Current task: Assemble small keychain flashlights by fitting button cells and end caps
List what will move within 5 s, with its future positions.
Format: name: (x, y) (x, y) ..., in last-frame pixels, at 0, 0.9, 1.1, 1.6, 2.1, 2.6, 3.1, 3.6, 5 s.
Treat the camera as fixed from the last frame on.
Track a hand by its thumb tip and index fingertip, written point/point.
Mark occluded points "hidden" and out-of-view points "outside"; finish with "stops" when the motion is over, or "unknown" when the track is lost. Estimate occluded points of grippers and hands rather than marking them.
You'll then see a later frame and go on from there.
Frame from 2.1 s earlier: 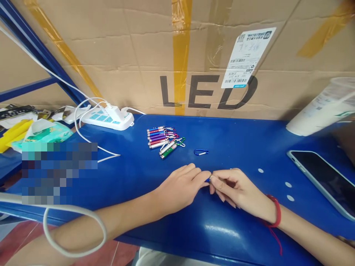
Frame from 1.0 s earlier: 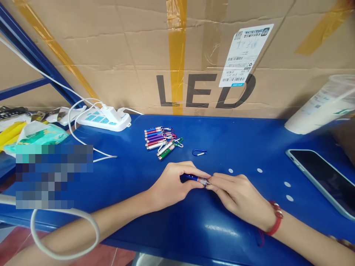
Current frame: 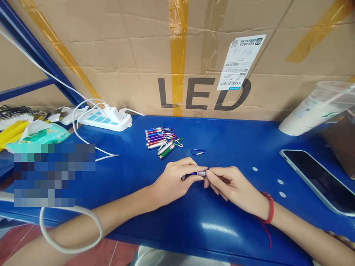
blue keychain flashlight with silver end cap: (196, 174) (196, 173) (197, 174) (195, 172) (192, 167) (193, 165) (188, 161) (186, 159) (187, 163)
left hand: (204, 175)/(210, 172) (201, 172)/(208, 176) (201, 173)/(208, 178) (201, 172)/(207, 174) (197, 169)/(202, 167) (194, 168)/(194, 170) (192, 163)/(199, 159) (192, 160)/(196, 157) (195, 167)/(198, 164)
right hand: (203, 174)/(207, 191) (207, 175)/(212, 173) (207, 175)/(212, 172) (208, 174)/(208, 173) (198, 169)/(204, 169) (191, 171)/(206, 177) (191, 160)/(202, 170) (198, 158)/(199, 157) (195, 163)/(199, 171)

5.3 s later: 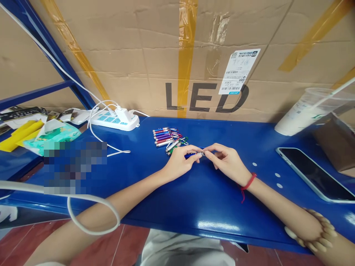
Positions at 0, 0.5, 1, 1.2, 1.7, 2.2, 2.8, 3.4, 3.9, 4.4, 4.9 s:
blue keychain flashlight with silver end cap: (195, 154) (196, 157) (195, 159) (196, 157) (197, 158) (197, 161) (200, 161) (199, 156) (190, 144) (198, 153) (192, 148)
left hand: (202, 154)/(205, 154) (203, 158)/(204, 159) (203, 161)/(200, 161) (202, 160)/(206, 158) (203, 157)/(207, 157) (205, 163)/(208, 162) (202, 162)/(209, 162) (202, 158)/(209, 152) (196, 144)/(197, 143) (203, 156)/(203, 154) (200, 150)/(196, 147)
right hand: (205, 151)/(204, 155) (205, 155)/(206, 157) (203, 157)/(205, 162) (201, 158)/(204, 163) (204, 160)/(206, 160) (206, 159)/(207, 162) (204, 160)/(208, 164) (203, 154)/(202, 161) (207, 147)/(209, 150) stops

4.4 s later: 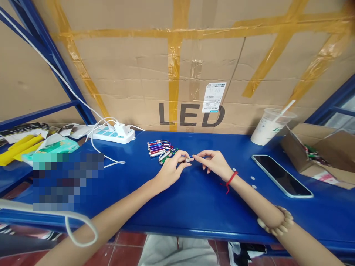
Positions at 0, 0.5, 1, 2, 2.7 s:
left hand: (189, 162)/(189, 160) (186, 157)/(183, 155) (187, 164)/(187, 161) (187, 164)/(188, 162) (187, 163)/(186, 155)
right hand: (192, 156)/(194, 159) (192, 156)/(195, 160) (190, 159)/(192, 161) (190, 168)/(194, 165) (191, 162)/(193, 160)

